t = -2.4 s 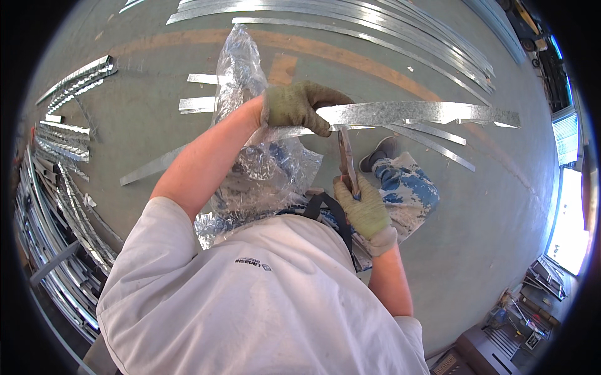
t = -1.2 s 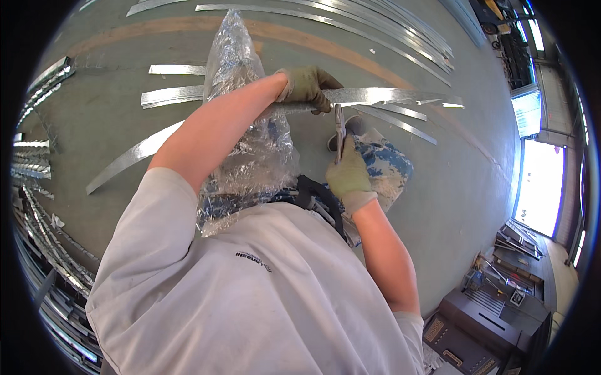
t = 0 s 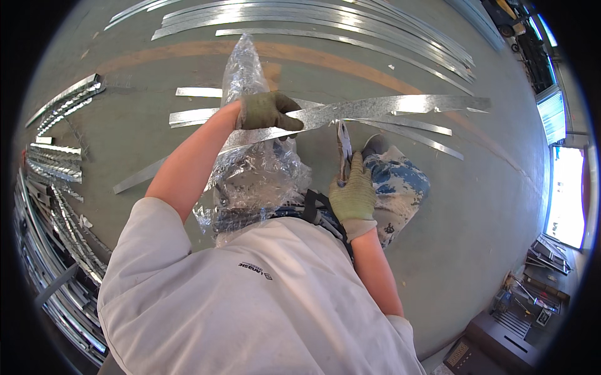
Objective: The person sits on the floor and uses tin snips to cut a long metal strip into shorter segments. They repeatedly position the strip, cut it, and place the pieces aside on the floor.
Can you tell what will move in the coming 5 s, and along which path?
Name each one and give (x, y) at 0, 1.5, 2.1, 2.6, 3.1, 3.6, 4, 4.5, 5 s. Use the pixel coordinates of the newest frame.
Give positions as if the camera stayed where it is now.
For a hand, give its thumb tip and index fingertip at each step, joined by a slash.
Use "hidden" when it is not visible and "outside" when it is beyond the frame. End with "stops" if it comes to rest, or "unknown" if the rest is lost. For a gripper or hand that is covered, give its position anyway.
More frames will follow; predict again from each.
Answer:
long galvanized metal strip: (299, 123) (291, 121) (292, 122) (294, 121) (295, 121) (292, 123) (291, 118) (293, 129) (295, 138)
plier-like snips with colored handles: (344, 153) (322, 158) (318, 155) (318, 155) (319, 157) (319, 157) (323, 158) (329, 167) (332, 178)
left hand: (301, 129)/(300, 115) (325, 115)/(320, 112) (328, 115)/(323, 114) (330, 116)/(326, 117) (330, 117)/(329, 115) (326, 118)/(324, 115) (317, 115)/(318, 99) (312, 135)/(322, 111) (313, 148)/(326, 132)
right hand: (337, 180)/(359, 152) (320, 175)/(326, 161) (316, 171)/(322, 157) (313, 169)/(318, 161) (315, 173)/(313, 170) (318, 170)/(301, 170) (320, 165)/(305, 166) (325, 179)/(315, 175) (330, 191)/(321, 189)

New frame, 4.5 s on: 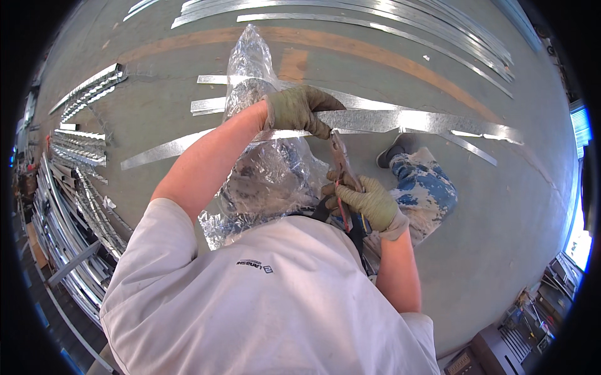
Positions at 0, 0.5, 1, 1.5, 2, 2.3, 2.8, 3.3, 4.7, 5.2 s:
long galvanized metal strip: (308, 129) (309, 139) (314, 131) (311, 122) (307, 121) (306, 121) (319, 123) (319, 121) (308, 113) (294, 120)
plier-like snips with colored handles: (345, 173) (347, 185) (350, 173) (346, 165) (346, 162) (349, 160) (360, 152) (353, 152) (354, 155) (322, 155)
left hand: (328, 138)/(342, 109) (328, 153)/(344, 133) (330, 140)/(344, 116) (334, 128)/(342, 99) (333, 124)/(340, 98) (334, 125)/(342, 100) (344, 126)/(349, 106) (341, 128)/(343, 109) (346, 108)/(343, 107) (339, 114)/(338, 112)
right hand: (338, 188)/(329, 180) (343, 201)/(336, 196) (340, 187)/(340, 185) (326, 186)/(334, 163) (324, 188)/(335, 156) (330, 185)/(339, 158) (350, 182)/(369, 158) (346, 180)/(362, 160) (348, 177)/(349, 171) (320, 174)/(326, 158)

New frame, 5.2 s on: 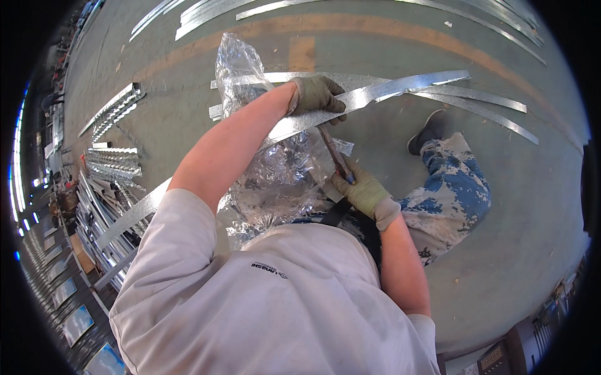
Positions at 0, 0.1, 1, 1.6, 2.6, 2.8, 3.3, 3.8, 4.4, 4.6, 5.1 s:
long galvanized metal strip: (299, 123) (298, 124) (298, 124) (299, 125) (304, 121) (307, 119) (307, 121) (306, 120) (307, 119) (308, 120) (315, 117)
plier-like snips with colored handles: (335, 156) (335, 156) (341, 154) (342, 152) (345, 156) (349, 156) (349, 151) (347, 150) (350, 148) (350, 151) (358, 145)
left hand: (346, 109)/(348, 105) (347, 109)/(348, 105) (345, 109)/(346, 105) (343, 111)/(345, 104) (347, 106)/(348, 102) (348, 103)/(347, 99) (351, 106)/(349, 102) (349, 105)/(350, 102) (352, 104)/(352, 103) (353, 106)/(353, 105) (358, 101)/(358, 103)
right hand: (332, 179)/(342, 158) (331, 179)/(340, 159) (339, 174)/(342, 157) (343, 168)/(345, 170) (340, 166)/(330, 173) (346, 170)/(340, 171) (345, 168)/(345, 169) (341, 167)/(340, 167) (342, 168)/(341, 165) (344, 170)/(348, 164) (356, 166)/(367, 156)

